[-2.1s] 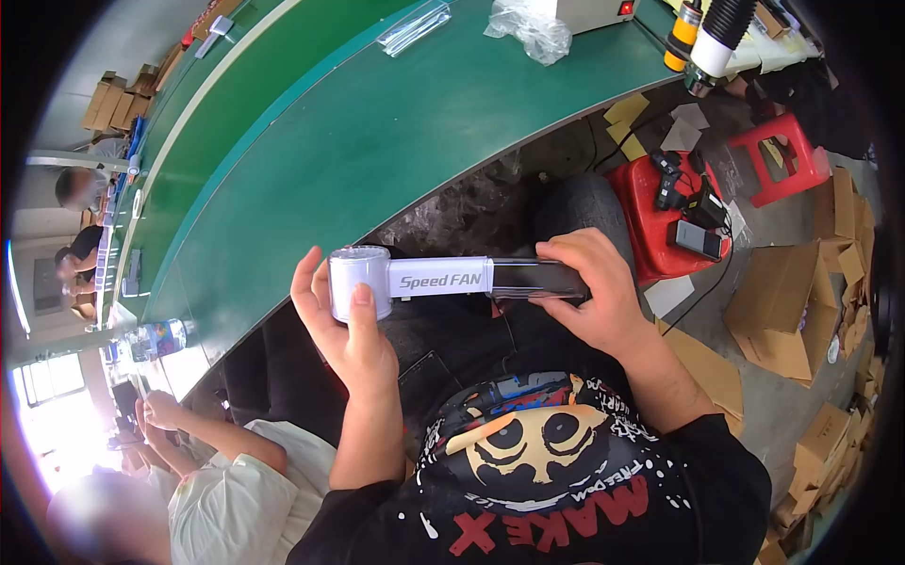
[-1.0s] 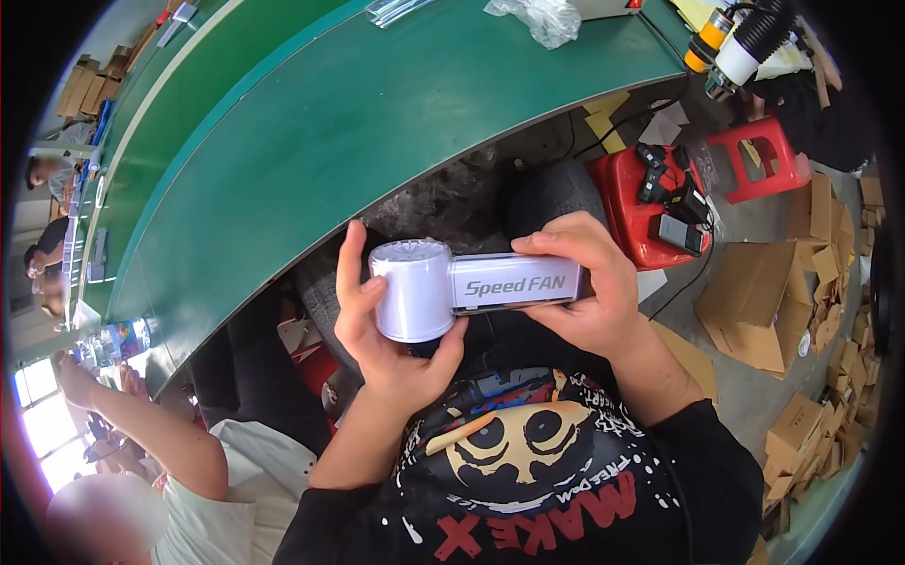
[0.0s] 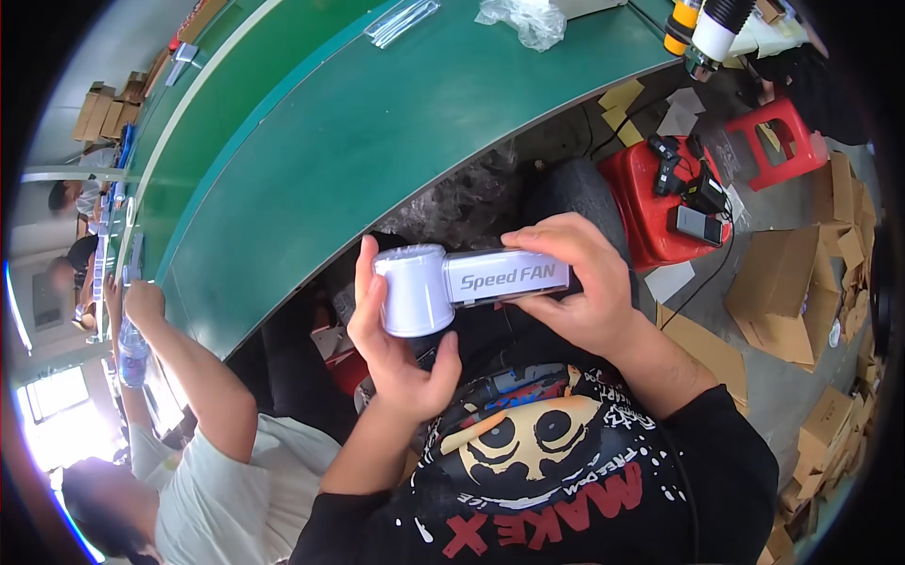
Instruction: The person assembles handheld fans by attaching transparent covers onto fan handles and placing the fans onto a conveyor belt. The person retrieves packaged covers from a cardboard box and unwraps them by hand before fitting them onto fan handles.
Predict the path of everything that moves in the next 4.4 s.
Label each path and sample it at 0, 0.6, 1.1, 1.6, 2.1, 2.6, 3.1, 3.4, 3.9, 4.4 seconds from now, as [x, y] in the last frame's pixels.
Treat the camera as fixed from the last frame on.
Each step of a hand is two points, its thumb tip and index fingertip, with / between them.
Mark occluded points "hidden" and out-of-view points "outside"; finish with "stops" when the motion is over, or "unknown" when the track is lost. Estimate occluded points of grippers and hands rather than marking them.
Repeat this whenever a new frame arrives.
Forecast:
lavender handheld fan: [460, 282] [480, 281] [404, 321] [390, 307] [448, 329] [500, 283] [496, 333] [448, 358] [254, 33] outside
transparent handle cover: [512, 274] [526, 276] [432, 353] [416, 334] [480, 321] [526, 264] [532, 317] [491, 345] [263, 17] outside
left hand: [442, 327]/[380, 276] [445, 305]/[400, 272] [396, 255]/[394, 244] [372, 260]/[376, 240] [425, 351]/[445, 312] [486, 344]/[500, 331] [495, 383]/[483, 321] [455, 411]/[451, 339] [244, 43]/[234, 60] [305, 63]/[282, 41]
right hand: [514, 291]/[524, 240] [525, 291]/[515, 242] [450, 361]/[434, 353] [446, 290]/[417, 326] [491, 349]/[470, 297] [541, 318]/[533, 246] [546, 374]/[525, 333] [521, 390]/[511, 350] [545, 274]/[537, 268] [575, 306]/[571, 292]

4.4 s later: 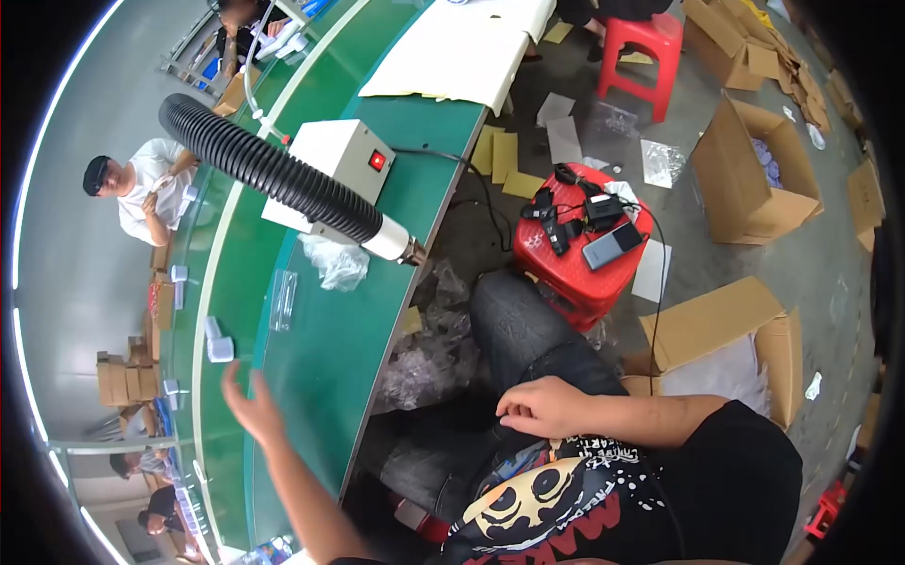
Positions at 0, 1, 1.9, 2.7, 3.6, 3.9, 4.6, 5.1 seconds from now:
clear plastic wrapper: [334, 260] [405, 432] [370, 500] hidden hidden hidden hidden hidden
transparent handle cover: hidden [424, 445] [450, 413] [430, 323] [435, 426] [434, 413] [361, 440] [330, 399]
left hand: [252, 373]/[230, 364] [391, 468]/[365, 452] [336, 505]/[354, 502] [450, 435]/[441, 426] [480, 461]/[467, 451] [473, 442]/[465, 433] [385, 481]/[375, 478] [286, 501]/[267, 509]
right hand: [510, 428]/[505, 417] [438, 453]/[417, 417] [462, 438]/[449, 409] [446, 300]/[408, 329] [434, 423]/[433, 426] [435, 415]/[431, 411] [371, 456]/[349, 410] [333, 409]/[315, 370]

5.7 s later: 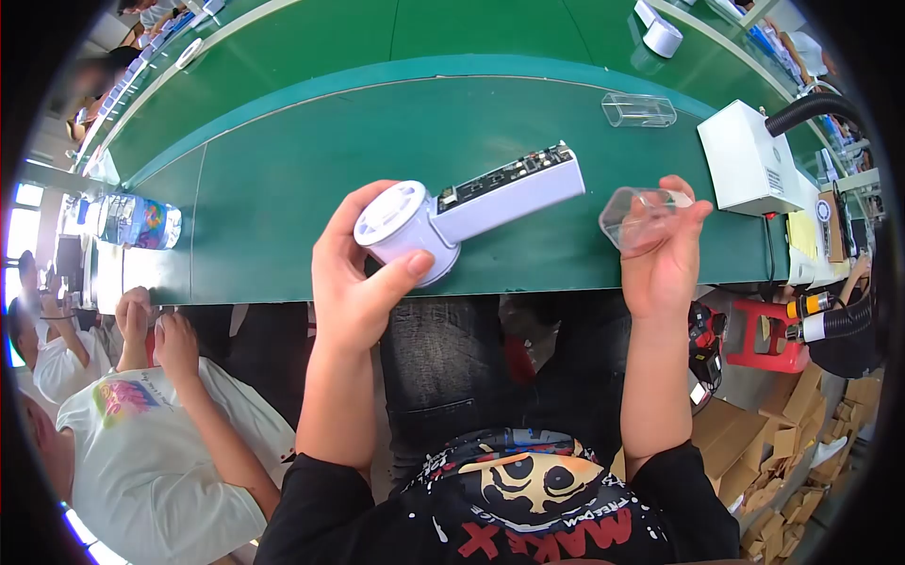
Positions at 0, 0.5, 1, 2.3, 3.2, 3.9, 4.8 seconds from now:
transparent handle cover: [643, 216] [623, 210] [625, 220] [540, 260] [560, 262] [546, 259] [523, 335]
lavender handheld fan: [455, 216] [441, 218] [453, 240] [485, 272] [458, 264] [470, 267] [481, 300]
left hand: [431, 252]/[402, 188] [427, 278]/[378, 193] [441, 273]/[384, 226] [457, 286]/[450, 293] [429, 247]/[402, 241] [452, 264]/[430, 275] [432, 282]/[409, 224]
right hand: [714, 216]/[663, 181] [664, 233]/[650, 183] [637, 254]/[655, 174] [565, 271]/[570, 208] [587, 286]/[613, 213] [576, 273]/[573, 221] [567, 340]/[517, 336]

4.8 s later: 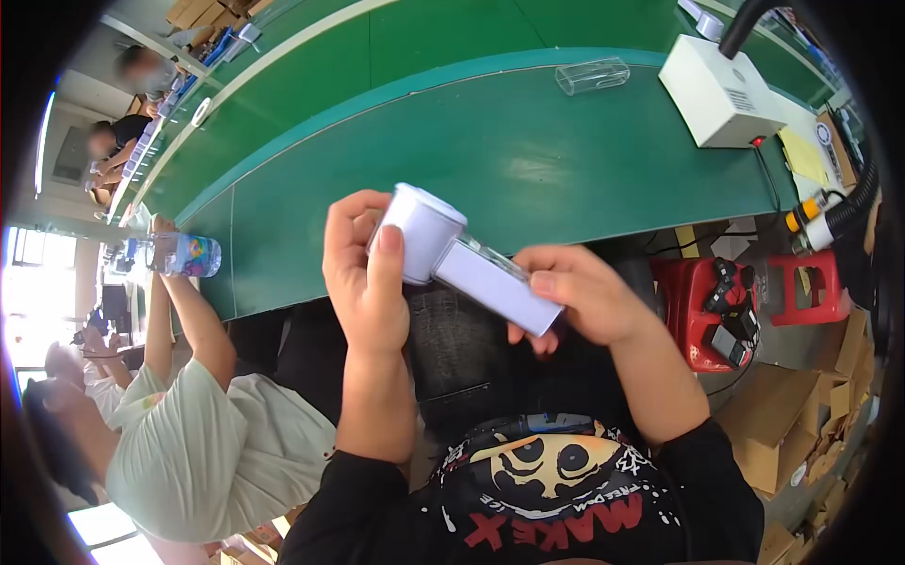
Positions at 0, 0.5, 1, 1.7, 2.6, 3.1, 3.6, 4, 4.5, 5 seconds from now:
transparent handle cover: [502, 285] [527, 376] [528, 388] [563, 397] [558, 396] [407, 14] [419, 13] stops
lavender handheld fan: [460, 260] [509, 326] [497, 342] [525, 401] [521, 396] [386, 42] [410, 22] [428, 34] stops
left hand: [393, 235]/[381, 203] [473, 270]/[465, 288] [455, 301]/[460, 294] [522, 409]/[520, 385] [514, 378]/[517, 377] [374, 28]/[368, 49] [413, 26]/[389, 8] [576, 334]/[575, 331] [611, 308]/[606, 308] [562, 261]/[554, 251]
right hand: [533, 277]/[500, 290] [560, 341]/[483, 375] [546, 351]/[486, 377] [562, 419]/[559, 385] [559, 410]/[543, 392] [571, 357]/[567, 342] [587, 336]/[580, 341] [727, 432]/[729, 431] [611, 467]/[598, 470] [613, 513]/[623, 509]

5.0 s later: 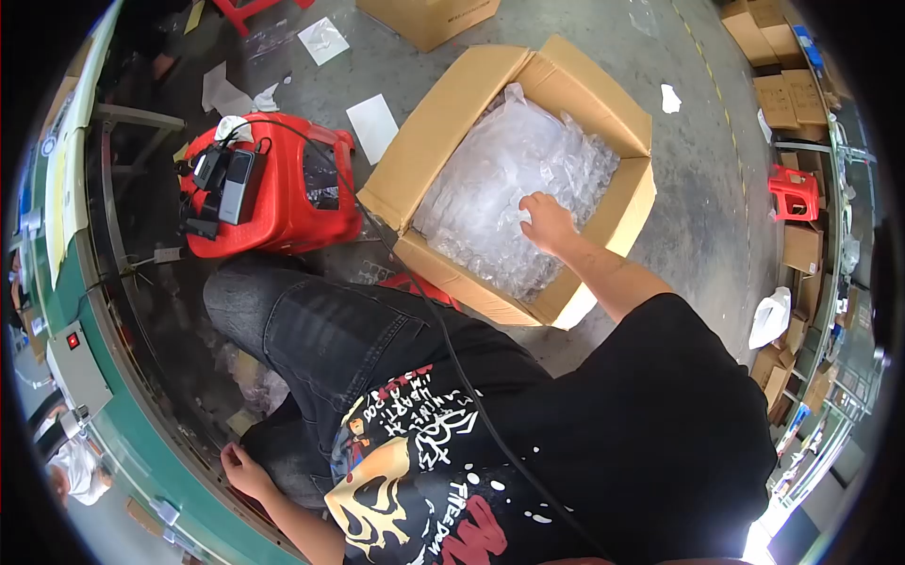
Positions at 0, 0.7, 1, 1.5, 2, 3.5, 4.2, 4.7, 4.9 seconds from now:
bunch of plastic-wrapped covers: hidden hidden [539, 225] [545, 210] [516, 148] [130, 436] [129, 459] [125, 448] [126, 442]
left hand: [232, 444]/[231, 444] [230, 437]/[229, 437] [229, 436]/[228, 436] [227, 434]/[227, 432] [235, 439]/[234, 438] [240, 482]/[233, 478] [156, 468]/[128, 483] [155, 468]/[131, 483] [163, 469]/[138, 482]
right hand: [528, 223]/[525, 206] [512, 228]/[517, 209] [521, 221]/[521, 213] [546, 198]/[539, 193] [523, 119]/[505, 120] [127, 447]/[118, 441] [144, 463]/[123, 465] [189, 417]/[170, 427] [386, 193]/[382, 179]

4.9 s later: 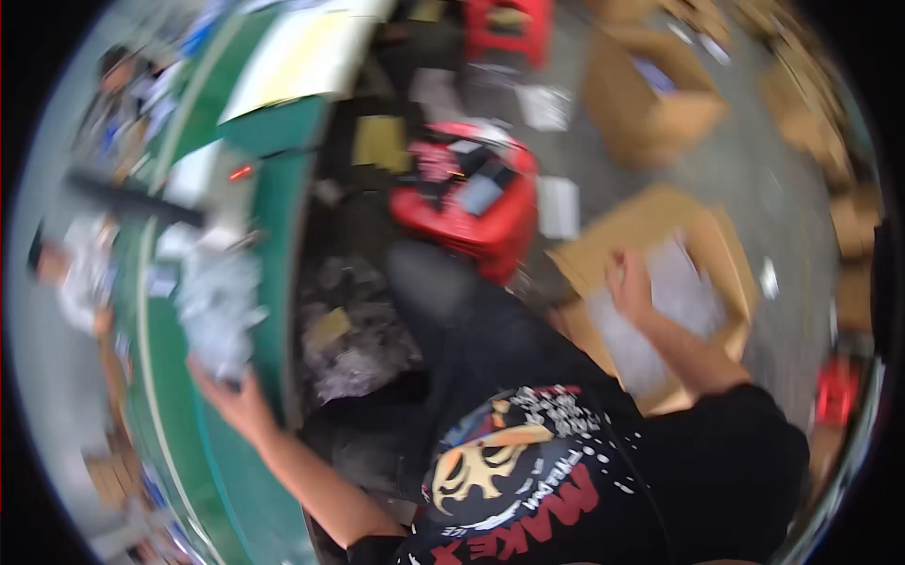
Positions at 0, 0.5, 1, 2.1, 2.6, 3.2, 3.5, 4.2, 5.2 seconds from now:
bunch of plastic-wrapped covers: hidden hidden hidden hidden [620, 332] [667, 209] [437, 63] [221, 136] [228, 119]
left hand: [245, 365]/[195, 355] [237, 404]/[196, 399] [401, 381]/[398, 364] [403, 378]/[399, 371] [404, 380]/[401, 373] [402, 382]/[399, 375] [393, 384]/[391, 376] [381, 386]/[380, 375] [389, 387]/[386, 376]
right hand: [611, 267]/[613, 255] [631, 349]/[638, 337] [595, 329]/[601, 329] [586, 312]/[591, 314] [618, 312]/[616, 314] [666, 185]/[655, 195] [425, 31]/[414, 51] [255, 132]/[227, 135] [282, 130]/[254, 113]

